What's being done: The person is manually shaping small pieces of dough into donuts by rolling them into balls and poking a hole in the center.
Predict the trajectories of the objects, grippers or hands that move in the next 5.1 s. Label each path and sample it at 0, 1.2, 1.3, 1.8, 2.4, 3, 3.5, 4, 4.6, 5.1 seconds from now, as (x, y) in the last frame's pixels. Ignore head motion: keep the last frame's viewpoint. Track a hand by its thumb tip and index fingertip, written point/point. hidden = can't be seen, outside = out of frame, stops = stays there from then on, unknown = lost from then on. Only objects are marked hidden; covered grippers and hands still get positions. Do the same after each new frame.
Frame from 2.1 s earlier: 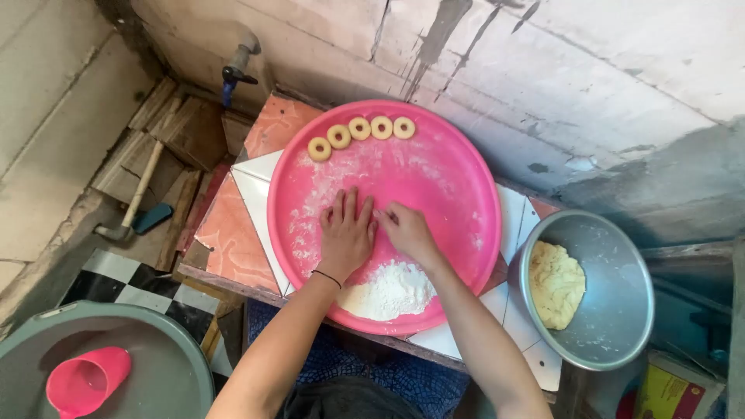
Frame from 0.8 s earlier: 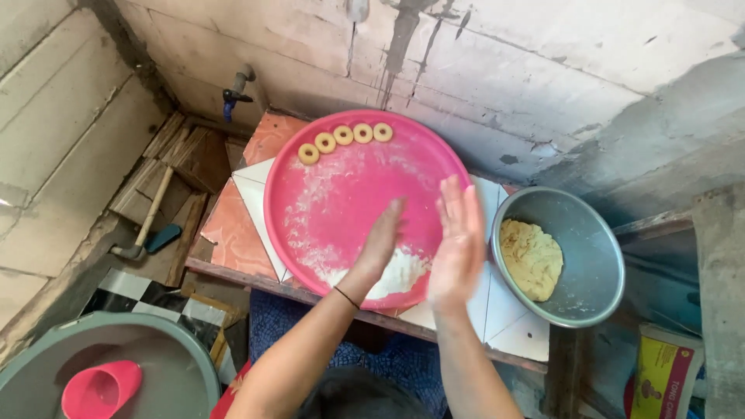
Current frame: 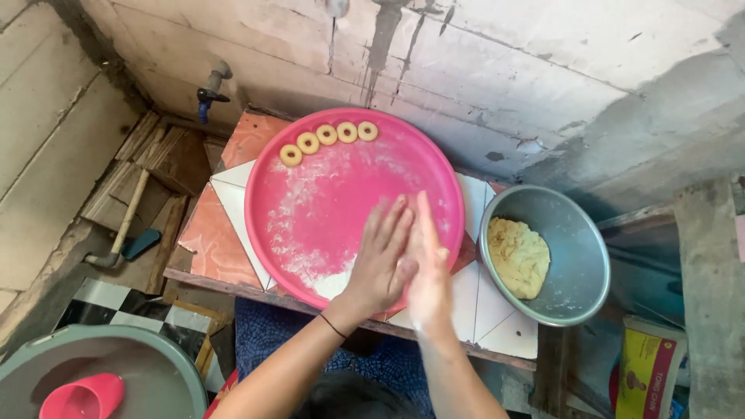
ring-shaped dough donut: (368, 132) (365, 132) (366, 133) (349, 220) (363, 258) (362, 240) (357, 241) (359, 241) (361, 249) (364, 251)
left hand: (418, 260)/(413, 210) (295, 263)/(306, 257) (290, 262)/(300, 256) (322, 219)/(348, 220) (353, 243)/(374, 227) (355, 218)/(374, 217) (354, 215)/(376, 215) (351, 214)/(376, 211) (360, 221)/(384, 226) (353, 219)/(369, 202)
right hand: (449, 252)/(424, 195) (362, 143)/(368, 131) (359, 147)/(367, 137) (356, 239)/(357, 222) (357, 275)/(366, 262) (355, 267)/(357, 244) (365, 253)/(362, 227) (357, 261)/(355, 236) (374, 263)/(360, 247) (361, 265)/(365, 249)

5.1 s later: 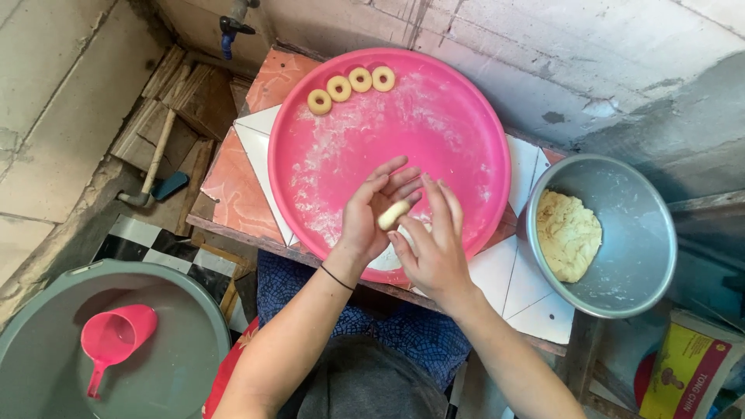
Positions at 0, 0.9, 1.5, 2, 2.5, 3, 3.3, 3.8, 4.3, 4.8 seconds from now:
ring-shaped dough donut: (393, 214) (391, 208) (409, 174) (410, 89) (406, 79) stops
left hand: (384, 177)/(404, 158) (392, 183)/(407, 191) (375, 186)/(372, 165) (380, 194)/(377, 167) (381, 193)/(378, 165) (419, 152)/(465, 157) (530, 219)/(554, 191) (561, 307)/(546, 278) stops
right hand: (390, 229)/(396, 212) (384, 220)/(388, 211) (399, 176)/(410, 179) (404, 100)/(410, 87) (389, 120)/(394, 114) (412, 218)/(420, 172) (559, 219)/(549, 193) (546, 211)/(576, 188) (545, 192)/(541, 192) (553, 214)/(556, 199)

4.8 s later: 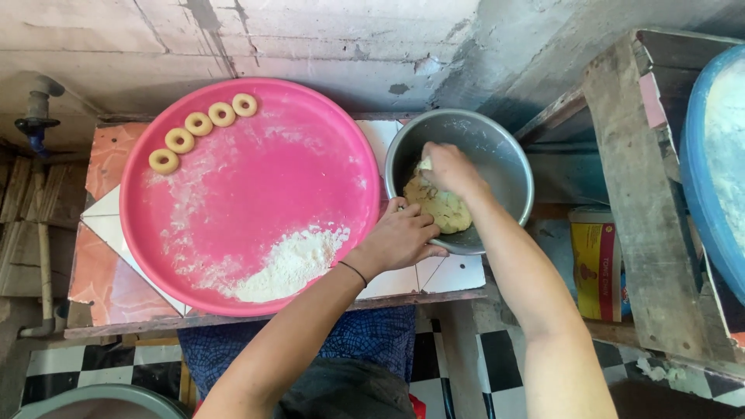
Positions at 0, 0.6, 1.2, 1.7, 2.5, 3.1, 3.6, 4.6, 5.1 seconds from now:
small piece of dough: (426, 165) (464, 125) (353, 161) (274, 188) hidden hidden hidden hidden (310, 198)
left hand: (445, 257)/(428, 236) (449, 256)/(433, 236) (283, 231)/(287, 215) (273, 168)/(282, 191) (300, 153)/(309, 159) (222, 206)/(220, 194) (252, 196)/(244, 186) (249, 199)/(244, 181) (252, 202)/(243, 183)
right hand: (425, 175)/(424, 161) (449, 134)/(450, 125) (289, 172)/(296, 178) (305, 176)/(295, 173) (305, 190)/(311, 171) (243, 199)/(241, 179) (286, 175)/(293, 187) (249, 185)/(249, 151) (307, 174)/(306, 160)

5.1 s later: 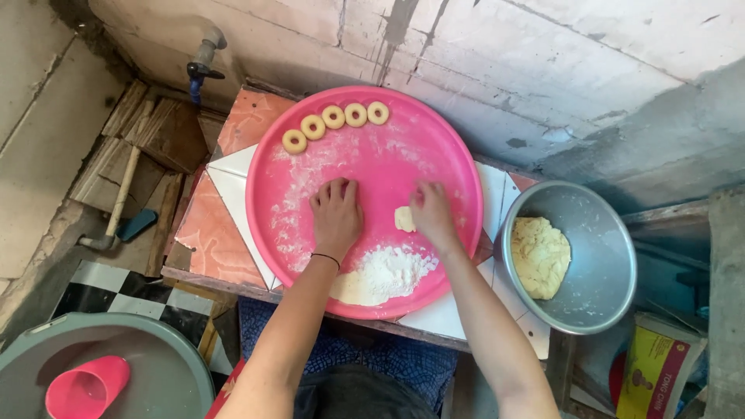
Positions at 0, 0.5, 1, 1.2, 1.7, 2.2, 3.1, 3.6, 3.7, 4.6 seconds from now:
small piece of dough: (405, 219) (390, 201) (391, 200) (391, 200) (394, 207) (388, 206) hidden hidden hidden hidden
left hand: (355, 205)/(354, 185) (355, 204)/(354, 185) (358, 206)/(356, 185) (358, 204)/(357, 185) (357, 205)/(356, 186) (358, 206)/(357, 187) (382, 205)/(387, 245) (335, 226)/(390, 205) (359, 234)/(409, 219) (370, 237)/(396, 251)
right hand: (412, 197)/(414, 183) (381, 199)/(388, 200) (371, 182)/(382, 158) (389, 187)/(389, 185) (386, 201)/(393, 188) (385, 184)/(391, 166) (414, 259)/(407, 233) (353, 323)/(352, 276) (418, 303)/(379, 303) (401, 280)/(411, 229)

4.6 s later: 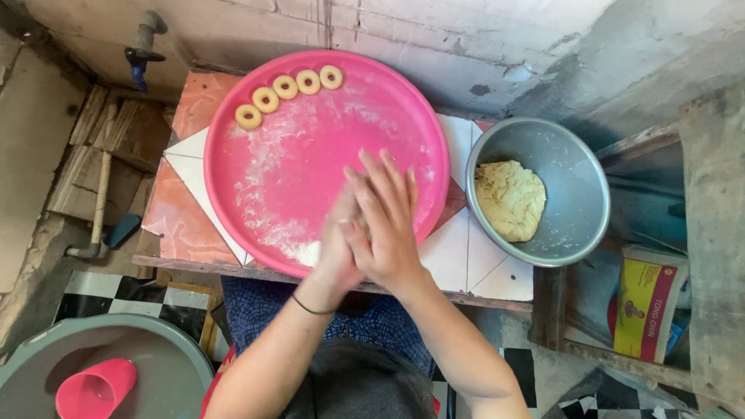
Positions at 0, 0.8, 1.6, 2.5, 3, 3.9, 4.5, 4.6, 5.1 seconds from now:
small piece of dough: hidden hidden hidden (333, 203) (390, 230) (397, 223) (348, 209) (338, 207) (352, 208)
left hand: (312, 185)/(346, 200) (312, 175)/(346, 186) (277, 183)/(329, 158) (310, 192)/(340, 188) (332, 208)/(366, 208) (320, 200)/(349, 190) (285, 186)/(317, 223) (319, 190)/(347, 216) (358, 211)/(350, 204)
right hand: (341, 219)/(345, 167) (324, 259)/(322, 210) (315, 257)/(311, 233) (321, 248)/(319, 203) (409, 210)/(387, 228) (416, 198)/(386, 229) (364, 235)/(357, 207) (348, 233)/(350, 197) (355, 220)/(354, 203)

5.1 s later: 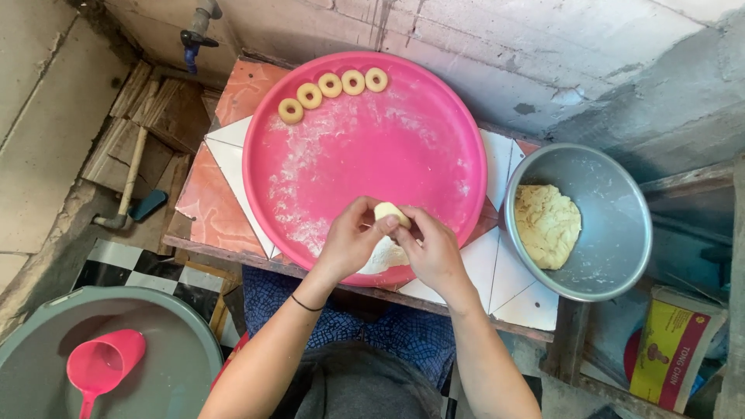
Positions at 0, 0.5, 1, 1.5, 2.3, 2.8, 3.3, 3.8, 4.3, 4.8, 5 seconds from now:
small piece of dough: (390, 214) (391, 212) (394, 222) (404, 216) (405, 226) (408, 225) (398, 229) (412, 225) (405, 228) (395, 225) (400, 224)
left hand: (397, 219)/(388, 210) (394, 225)/(386, 211) (393, 226)/(389, 226) (384, 201)/(399, 212) (402, 199)/(399, 216) (399, 195)/(399, 219) (388, 190)/(385, 220) (404, 214)/(402, 213) (401, 232)/(401, 201) (395, 221)/(393, 209) (397, 221)/(396, 208)
right hand: (392, 227)/(393, 210) (404, 218)/(404, 208) (402, 215)/(398, 216) (416, 216)/(419, 198) (419, 199)/(405, 198) (438, 186)/(423, 193) (424, 187)/(410, 215) (444, 179)/(428, 195) (416, 205)/(401, 209) (405, 235)/(405, 212) (411, 225)/(412, 211)

